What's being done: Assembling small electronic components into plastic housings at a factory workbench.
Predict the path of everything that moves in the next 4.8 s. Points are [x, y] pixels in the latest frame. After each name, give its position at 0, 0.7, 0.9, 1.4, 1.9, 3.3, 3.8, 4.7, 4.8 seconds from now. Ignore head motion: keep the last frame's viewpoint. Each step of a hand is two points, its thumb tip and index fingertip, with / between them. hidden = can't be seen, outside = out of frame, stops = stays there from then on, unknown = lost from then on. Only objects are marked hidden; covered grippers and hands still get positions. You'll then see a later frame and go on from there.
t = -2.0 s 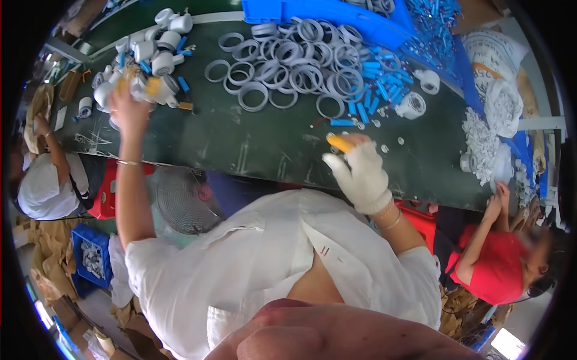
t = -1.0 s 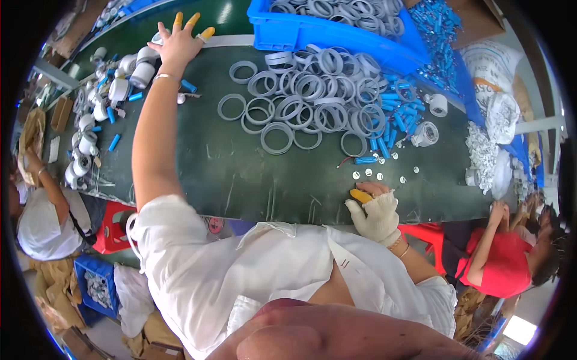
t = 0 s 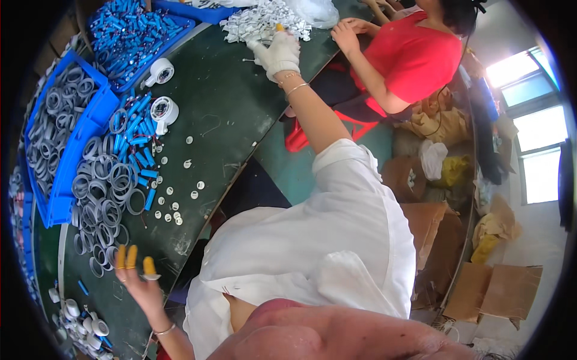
white plastic housing: [164, 111] [164, 111] [164, 111] [163, 128] [172, 230] [150, 240] [148, 237] [167, 209] [168, 212]
gray plastic ring: hidden hidden hidden hidden hidden [145, 215] [155, 248] [175, 202] [176, 205]
left hand: [145, 263]/[131, 250] [162, 262]/[155, 257] [167, 266]/[159, 261] [149, 261]/[138, 254] [161, 246]/[150, 225] [147, 254]/[142, 229] [173, 255]/[140, 230] [184, 269]/[136, 238] [172, 265]/[142, 243]
right hand: [255, 45]/[272, 46] [246, 41]/[263, 37] [181, 110]/[183, 91] [166, 156]/[164, 115] [179, 247]/[146, 220] [167, 220]/[164, 214] [170, 241]/[162, 233] [152, 183]/[154, 197] [153, 176]/[154, 200]

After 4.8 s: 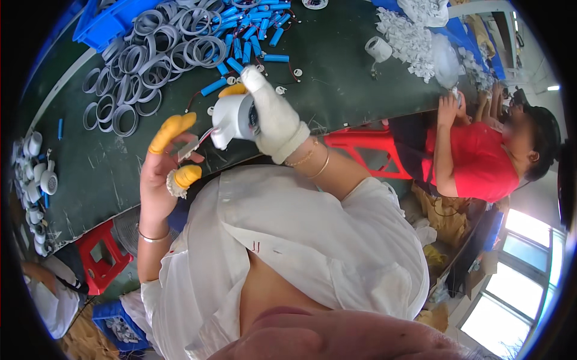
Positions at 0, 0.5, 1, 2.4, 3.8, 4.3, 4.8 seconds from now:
white plastic housing: [233, 117] [191, 136] [199, 133] [211, 143] [184, 145] [50, 156] [50, 156]
white plastic housing: [378, 49] [378, 49] [378, 49] [378, 49] [378, 49] [356, 43] [137, 142]
gray plastic ring: [247, 117] [203, 135] [209, 133] hidden hidden hidden hidden
blue battery with wires: [276, 58] [276, 58] [258, 122] hidden hidden hidden hidden
left hand: [196, 174]/[178, 126] [161, 131]/[159, 111] [187, 132]/[187, 109] [191, 134]/[196, 116] [143, 152]/[133, 138] [100, 144]/[89, 128] [123, 164]/[135, 133]
right hand: [253, 73]/[225, 94] [296, 83]/[309, 78] [259, 80]/[241, 71] [221, 138]/[223, 118] [209, 145]/[210, 123] [359, 44]/[357, 45] [201, 76]/[209, 63]

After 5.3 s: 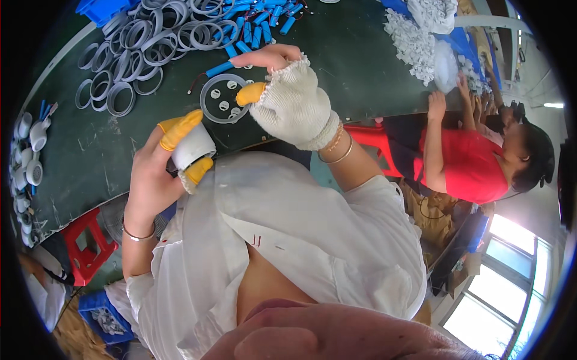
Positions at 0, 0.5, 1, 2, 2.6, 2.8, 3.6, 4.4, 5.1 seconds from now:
white plastic housing: [192, 148] [207, 165] [198, 107] [211, 151] [224, 128] [186, 130] [236, 129] [232, 131] [224, 137]
gray plastic ring: [225, 98] [223, 143] [199, 131] hidden [235, 129] [197, 132] hidden hidden hidden
left hand: [205, 161]/[199, 117] [203, 175]/[199, 123] [215, 159]/[180, 90] [238, 162]/[229, 118] [167, 131]/[173, 108] [141, 129]/[148, 108] [213, 123]/[217, 100] [197, 115]/[199, 91] [197, 123]/[198, 110]
right hand: [258, 98]/[248, 90] [256, 134]/[231, 119] [232, 136]/[224, 117] [210, 157]/[214, 108] [238, 90]/[219, 96] [222, 88]/[226, 76] [237, 114]/[220, 72] [233, 116]/[239, 102] [234, 120]/[240, 107]

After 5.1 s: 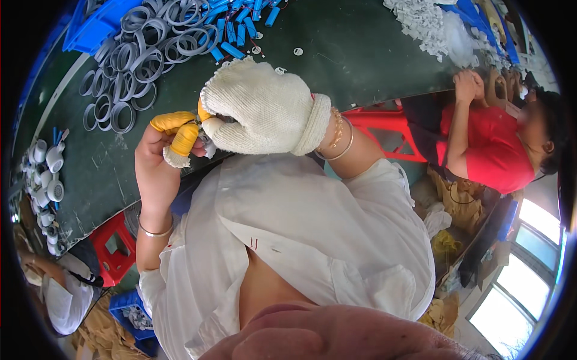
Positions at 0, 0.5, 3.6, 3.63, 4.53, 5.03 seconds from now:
white plastic housing: hidden hidden [187, 129] [187, 130] [192, 143] [180, 133]
gray plastic ring: hidden hidden [199, 40] [199, 41] [224, 131] [206, 108]
left hand: [188, 132]/[188, 119] [192, 137]/[187, 119] [188, 133]/[174, 108] [189, 132]/[176, 109] [187, 160]/[205, 130] [174, 156]/[193, 118]
right hand: [216, 126]/[221, 113] [217, 128]/[226, 115] [211, 55]/[215, 43] [207, 57]/[211, 45] [208, 91]/[224, 114] [223, 68]/[229, 66]

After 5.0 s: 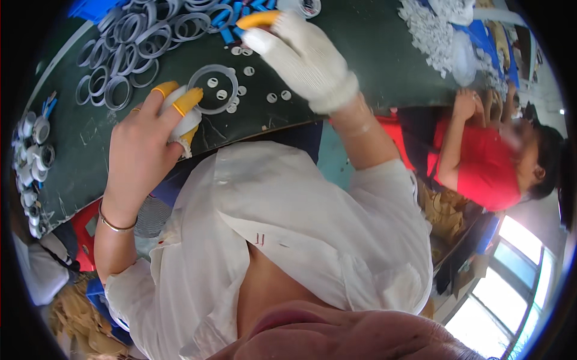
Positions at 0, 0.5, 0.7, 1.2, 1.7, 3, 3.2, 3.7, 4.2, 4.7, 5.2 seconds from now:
white plastic housing: [181, 112] [182, 121] [184, 112] [177, 88] [176, 94] [212, 111] [181, 133] [173, 112] [175, 111] [177, 114] [182, 114]
white plastic housing: [304, 6] [304, 6] [304, 6] [304, 6] [304, 6] [304, 6] [304, 6] [304, 6] [304, 6] [304, 6] outside
gray plastic ring: [213, 89] [212, 95] [211, 84] [184, 99] [183, 104] [226, 110] [196, 134] [183, 101] [183, 97] [184, 99] [189, 100]
left hand: [170, 137]/[198, 98] [170, 139]/[194, 100] [175, 132]/[196, 89] [134, 115]/[174, 74] [203, 134]/[158, 74] [182, 150]/[175, 116] [158, 126]/[156, 108] [142, 110]/[139, 87] [147, 100]/[146, 79] [151, 101]/[149, 80] [157, 107]/[155, 84]
right hand: [243, 49]/[246, 48] [246, 100]/[235, 85] [240, 105]/[231, 87] [207, 106]/[211, 82] [209, 104]/[213, 84] [220, 81]/[212, 85] [250, 65]/[254, 59] [258, 63]/[260, 50] [308, 39]/[321, 27] [288, 54]/[300, 50] outside

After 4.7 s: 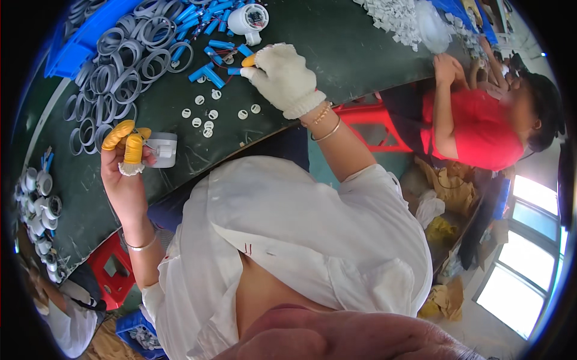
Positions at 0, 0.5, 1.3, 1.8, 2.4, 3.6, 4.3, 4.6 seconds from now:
white plastic housing: [160, 151] [164, 153] [161, 159] [167, 150] [173, 153] [162, 159] [45, 186] [48, 184]
white plastic housing: [248, 20] [254, 8] [261, 10] [267, 11] [267, 11] [267, 11] [255, 3] [249, 45]
blue battery with wires: hidden [219, 73] [225, 57] [213, 121] hidden hidden hidden hidden
left hand: [136, 145]/[130, 127] [141, 149]/[135, 129] [141, 150]/[135, 130] [173, 124]/[168, 102] [165, 145]/[163, 126] [166, 155]/[155, 142] [57, 194]/[44, 188] [147, 136]/[129, 115]
right hand: [247, 72]/[258, 64] [255, 7]/[267, 5] [221, 18]/[225, 16] [188, 89]/[177, 78] [189, 134]/[192, 114] [185, 153]/[181, 142] [253, 0]/outside [242, 26]/outside

